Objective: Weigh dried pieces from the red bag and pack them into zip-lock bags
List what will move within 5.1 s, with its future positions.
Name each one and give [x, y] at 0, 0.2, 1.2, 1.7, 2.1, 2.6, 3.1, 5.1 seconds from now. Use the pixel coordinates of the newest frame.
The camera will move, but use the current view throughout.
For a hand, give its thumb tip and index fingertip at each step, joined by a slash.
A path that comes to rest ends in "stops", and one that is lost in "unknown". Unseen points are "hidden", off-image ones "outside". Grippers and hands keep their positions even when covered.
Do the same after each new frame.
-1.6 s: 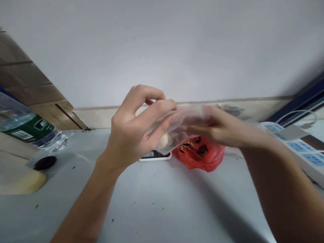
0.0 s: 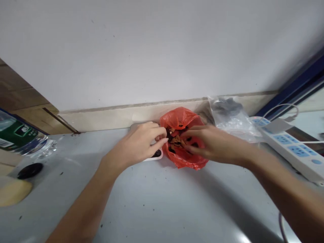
handful of dried brown pieces: hidden hidden hidden hidden hidden [187, 133] [189, 132] [142, 135]
left hand: [165, 138]/[159, 147] [162, 139]/[154, 147] [158, 137]/[156, 145] [158, 138]/[158, 145] [158, 138]/[159, 145] [156, 139]/[155, 146] [151, 139]/[150, 145] [115, 167]/[116, 159]
right hand: [186, 144]/[178, 141] [183, 153]/[169, 137] [165, 142]/[163, 134] [180, 148]/[173, 143] [178, 140]/[176, 143] [184, 136]/[180, 137] [182, 139]/[176, 136] [167, 125]/[165, 122]

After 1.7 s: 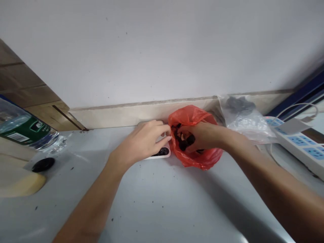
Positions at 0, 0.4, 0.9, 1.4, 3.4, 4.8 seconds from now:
clear zip-lock bag with red strip: hidden hidden hidden hidden [124, 150] [129, 142]
handful of dried brown pieces: hidden hidden [196, 131] [199, 130] [151, 132] [151, 132]
left hand: [168, 136]/[167, 142] [168, 136]/[169, 143] [166, 136]/[165, 144] [161, 136]/[159, 142] [124, 164]/[124, 156] [130, 134]/[117, 125]
right hand: [189, 146]/[181, 141] [186, 139]/[184, 141] [192, 135]/[188, 135] [192, 137]/[185, 135] [176, 123]/[174, 120] [136, 138]/[143, 130]

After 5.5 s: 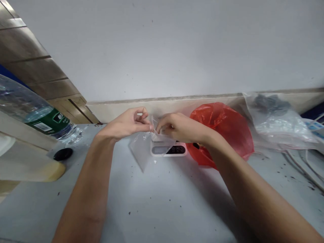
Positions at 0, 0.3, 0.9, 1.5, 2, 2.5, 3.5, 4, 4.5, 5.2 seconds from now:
clear zip-lock bag with red strip: [147, 143] [155, 141] [150, 120] [146, 122] [148, 123] [150, 125] [153, 129] [151, 123] [165, 119] [165, 126]
handful of dried brown pieces: [167, 129] [167, 129] [167, 129] [165, 127] [167, 125] [167, 125] [164, 117] [144, 137] [165, 131] [164, 135]
left hand: [155, 129]/[140, 119] [159, 121]/[145, 116] [160, 130]/[155, 108] [154, 130]/[149, 113] [158, 132]/[151, 115] [157, 134]/[152, 117] [167, 141]/[163, 120] [160, 130]/[166, 111] [156, 102]/[149, 106] [167, 110]/[166, 117]
right hand: [169, 131]/[161, 137] [173, 133]/[166, 137] [162, 110]/[165, 109] [157, 136]/[156, 124] [158, 138]/[164, 123] [161, 133]/[160, 123] [160, 127]/[158, 117] [170, 111]/[159, 104] [168, 102]/[186, 100] [166, 110]/[172, 118]

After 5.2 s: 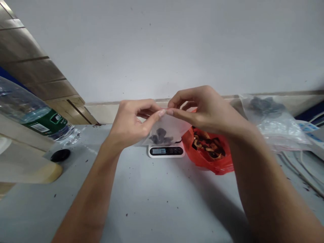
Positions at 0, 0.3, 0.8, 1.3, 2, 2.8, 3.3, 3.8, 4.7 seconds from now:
clear zip-lock bag with red strip: [162, 128] [163, 129] [159, 124] [160, 124] [171, 132] [264, 113] [272, 110] stops
handful of dried brown pieces: [161, 137] [160, 136] [154, 134] [156, 134] [162, 139] [264, 96] [261, 98] [255, 100] hidden
left hand: [165, 112]/[163, 119] [164, 111]/[163, 119] [150, 105]/[148, 114] [148, 106]/[146, 114] [178, 116]/[179, 122] [221, 125]/[220, 130] [189, 131]/[182, 140] [166, 139]/[165, 139] [196, 139]/[197, 143]
right hand: [163, 112]/[169, 119] [164, 113]/[167, 118] [169, 112]/[178, 114] [178, 112]/[187, 114] [171, 134]/[178, 135] [256, 121]/[244, 104] [222, 105]/[243, 117] [189, 131]/[190, 139] [229, 115]/[220, 109]

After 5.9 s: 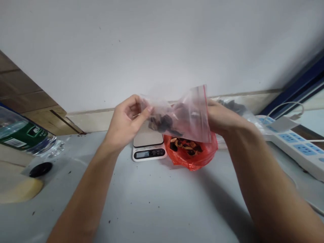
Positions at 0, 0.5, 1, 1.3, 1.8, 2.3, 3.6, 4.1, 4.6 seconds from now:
clear zip-lock bag with red strip: [178, 116] [154, 117] [155, 124] [155, 123] [154, 123] [155, 121] [167, 119] [176, 115] [195, 102]
handful of dried brown pieces: [162, 124] [147, 126] hidden hidden hidden hidden [160, 126] [164, 116] [186, 137]
left hand: [155, 106]/[146, 114] [143, 102]/[129, 106] [165, 133]/[162, 133] [163, 130]/[165, 137] [158, 135]/[163, 140] [162, 131]/[166, 140] [154, 109]/[154, 109] [165, 107]/[163, 109] [190, 91]/[188, 96]
right hand: [173, 108]/[179, 121] [169, 126]/[181, 129] [155, 129]/[171, 129] [155, 131]/[169, 131] [164, 128]/[175, 120] [165, 131]/[176, 121] [175, 133]/[162, 116] [201, 131]/[201, 135] unknown

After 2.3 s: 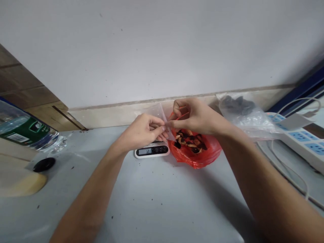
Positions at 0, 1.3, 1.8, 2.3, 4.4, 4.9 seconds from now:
zip-lock bag with pale and dark pieces: [243, 115] [243, 115] [243, 115] [243, 115] [243, 115] [235, 81]
clear zip-lock bag with red strip: [159, 116] [172, 114] [183, 110] [207, 94] [122, 141] [122, 141]
handful of dried brown pieces: hidden [164, 122] [168, 111] [192, 134] hidden hidden
left hand: [165, 128]/[170, 137] [158, 104]/[158, 104] [170, 102]/[167, 104] [198, 84]/[195, 90] [185, 128]/[191, 129] [178, 108]/[180, 92]
right hand: [169, 127]/[181, 117] [179, 130]/[166, 111] [208, 128]/[208, 132] unknown

